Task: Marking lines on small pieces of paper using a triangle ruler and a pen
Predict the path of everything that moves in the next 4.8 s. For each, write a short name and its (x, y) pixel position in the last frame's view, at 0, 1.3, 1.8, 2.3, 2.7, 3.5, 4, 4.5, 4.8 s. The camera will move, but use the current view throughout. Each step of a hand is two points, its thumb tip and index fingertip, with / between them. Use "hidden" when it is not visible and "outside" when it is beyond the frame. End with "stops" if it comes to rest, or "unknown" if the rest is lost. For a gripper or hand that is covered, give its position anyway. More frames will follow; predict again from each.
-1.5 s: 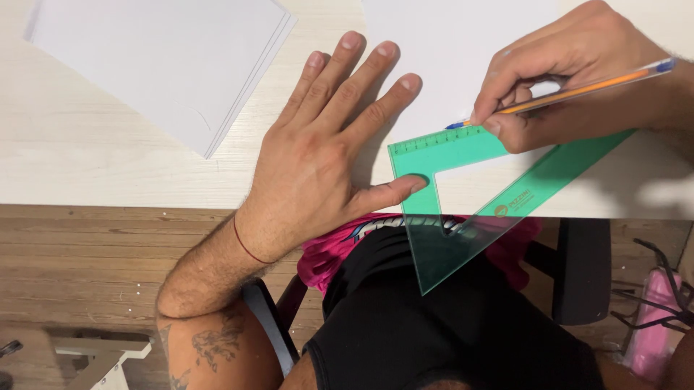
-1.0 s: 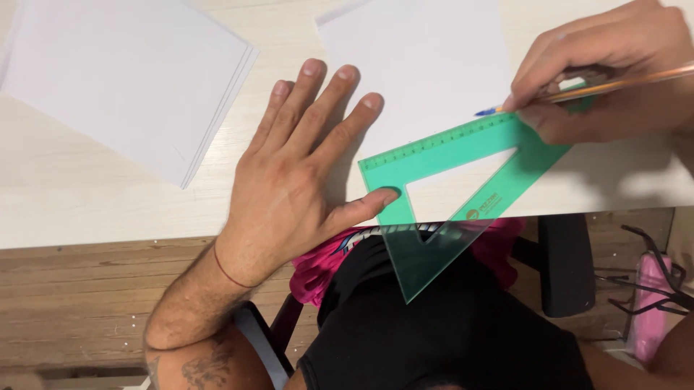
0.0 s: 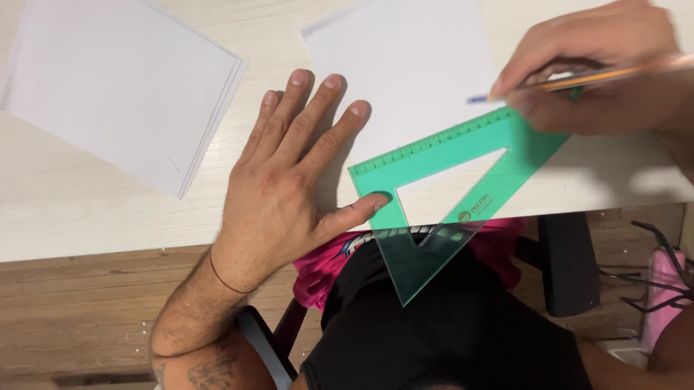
green triangle ruler: (481, 145) (668, 151) (613, 125) (648, 47) (682, 129) (506, 183) (534, 189) (485, 202) (484, 196)
orange and blue pen: (591, 78) outside (660, 191) (684, 198) outside (496, 244) (532, 263) (482, 252) (484, 252)
small white paper sheet: (403, 89) outside hidden hidden hidden hidden hidden hidden hidden
small white paper sheet: (123, 83) (123, 83) (116, 122) (338, 169) (410, 147) (461, 170) (456, 149) (457, 149) (458, 136)
left hand: (388, 202)/(362, 105) outside (219, 216)/(151, 157) (339, 260)/(350, 250) (412, 258)/(393, 186) (403, 305)/(381, 250) (389, 289)/(380, 215) (392, 250)/(382, 142) (400, 227)/(383, 140)
right hand: (513, 97)/(499, 97) (684, 158)/outside (589, 205)/(620, 165) (668, 88)/(666, 103) (684, 206)/(674, 167) (477, 237)/(456, 239) (496, 249)/(488, 268) (461, 244)/(444, 249) (465, 243)/(452, 248)

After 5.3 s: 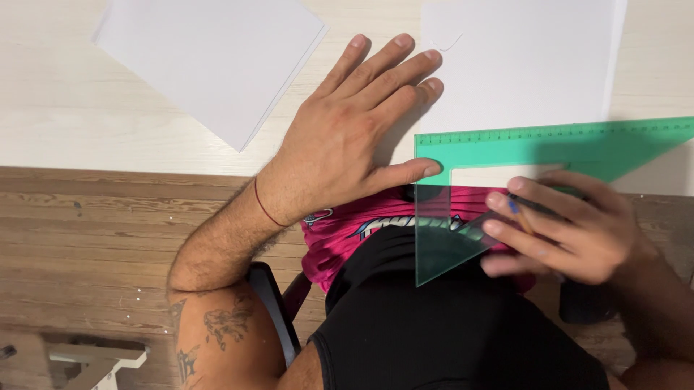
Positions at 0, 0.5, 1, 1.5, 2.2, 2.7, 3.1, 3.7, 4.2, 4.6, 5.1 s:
green triangle ruler: (531, 158) (543, 167) (537, 164) (537, 159) (532, 156) (537, 157) (557, 164) (604, 157) (532, 139) (525, 128) (532, 123)
orange and blue pen: (525, 223) (558, 110) (565, 103) (570, 86) (565, 88) (582, 73) (590, 221) (623, 217) (561, 201) (636, 175) (640, 170)
small white paper sheet: (516, 85) (522, 83) (516, 80) (518, 78) (512, 75) (518, 76) (494, 58) (489, 59) (486, 64) (486, 47) (486, 40)
left hand: (442, 169)/(437, 87) (447, 173)/(438, 90) (444, 170)/(434, 91) (447, 166)/(438, 87) (446, 165)/(436, 88) (448, 167)/(438, 87) (448, 223)/(419, 102) (457, 234)/(450, 110) (442, 189)/(426, 36) (454, 144)/(433, 30) (455, 142)/(431, 22)
right hand: (480, 273)/(488, 221) (496, 130)/(459, 106) (494, 134)/(475, 132) (497, 129)/(477, 133) (502, 124)/(477, 137) (507, 121)/(490, 123) (524, 263)/(535, 182) (583, 231)/(568, 175) (512, 240)/(500, 172) (547, 196)/(584, 133) (552, 186)/(591, 130)

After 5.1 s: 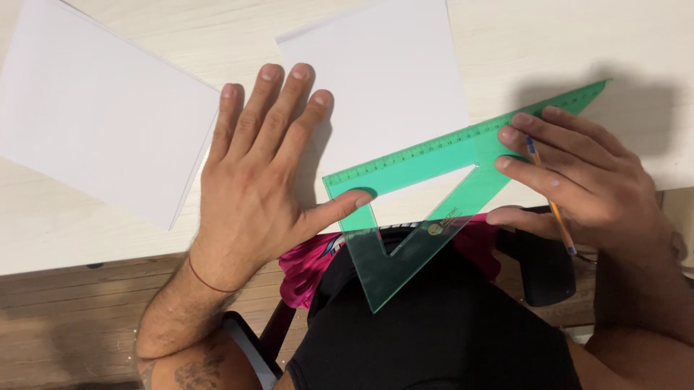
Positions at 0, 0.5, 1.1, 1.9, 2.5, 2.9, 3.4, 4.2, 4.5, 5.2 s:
green triangle ruler: (445, 167) (442, 171) (439, 171) (443, 166) (445, 165) (450, 165) (448, 168) (443, 175) (436, 181) (433, 181)
orange and blue pen: (551, 196) (552, 194) (555, 195) (551, 195) (555, 195) (609, 122) (548, 110) (565, 73) (465, 122) (467, 115)
small white paper sheet: (380, 103) (268, 154) (225, 163) (337, 108) (374, 95) (376, 120) (389, 151) (314, 191) (272, 206) (269, 185)
left hand: (374, 200)/(324, 89) (365, 206)/(317, 95) (357, 204)/(316, 93) (362, 201)/(326, 92) (369, 205)/(330, 91) stops
right hand: (479, 214)/(503, 161) (490, 216)/(506, 159) (496, 218)/(508, 163) (484, 218)/(499, 163) (484, 216)/(500, 161) (637, 152)/(586, 95) (467, 126)/(466, 127) (518, 82)/(507, 73) (415, 143)/(400, 144) (418, 146)/(399, 157)

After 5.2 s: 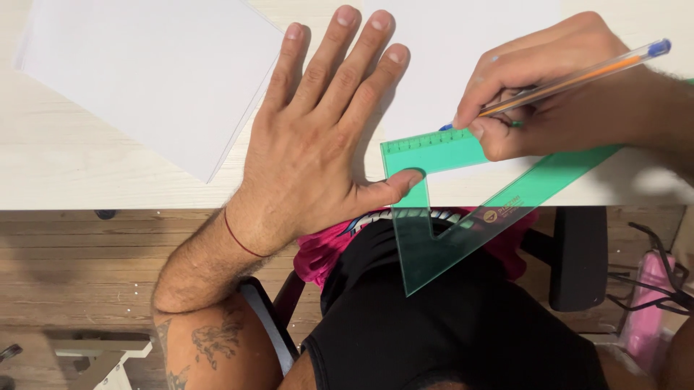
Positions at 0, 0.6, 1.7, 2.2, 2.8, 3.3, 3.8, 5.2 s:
green triangle ruler: (510, 156) (511, 157) hidden hidden outside (604, 204) (548, 184) (557, 171)
orange and blue pen: (556, 87) (586, 225) hidden hidden outside (668, 297) (632, 264) (599, 83)
small white paper sheet: (150, 67) (150, 67) (150, 67) (295, 160) (502, 137) (530, 128) stops
left hand: (427, 178)/(403, 43) (424, 258)/(398, 61) (446, 182)/(399, 93) (296, 298)/(309, 297) (465, 322)/(479, 241) (418, 351)/(394, 299) (445, 322)/(429, 193) (447, 292)/(423, 190)
right hand: (486, 119)/(464, 128) (527, 264)/(530, 202) unknown

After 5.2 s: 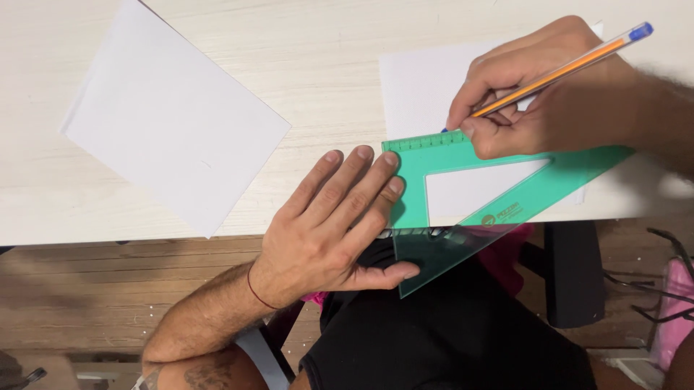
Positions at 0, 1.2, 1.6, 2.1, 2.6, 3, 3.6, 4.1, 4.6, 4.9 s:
green triangle ruler: (512, 158) (648, 136) (519, 186) (499, 173) (485, 167) stops
orange and blue pen: (548, 79) (658, 248) (555, 280) (560, 250) (554, 240) stops
small white paper sheet: (490, 125) (421, 85) (435, 89) (443, 86) (445, 89) (443, 93) stops
left hand: (422, 276)/(396, 183) (433, 323)/(419, 205) (403, 246)/(374, 108) (402, 216)/(375, 106) (396, 212)/(373, 108) (389, 192)/(370, 107) stops
right hand: (480, 126)/(457, 129) (653, 212)/(674, 172) (526, 244)/(513, 237) (490, 258)/(509, 202) (486, 249)/(500, 196) (485, 247)/(495, 199) (483, 245)/(496, 197) (482, 242)/(501, 197) (482, 245)/(501, 196) (490, 248)/(500, 199)

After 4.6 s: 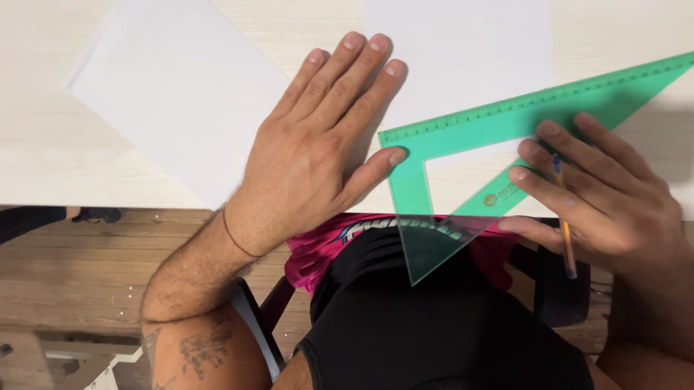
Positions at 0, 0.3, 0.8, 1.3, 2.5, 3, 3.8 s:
green triangle ruler: (503, 136) (501, 136) (500, 136) (507, 134) (524, 133) (524, 128) (519, 127)
orange and blue pen: (565, 217) (565, 218) (566, 217) (568, 218) hidden (646, 73) (645, 62)
small white paper sheet: (460, 67) (458, 67) (457, 68) (460, 64) (465, 59) (459, 47) (455, 49)

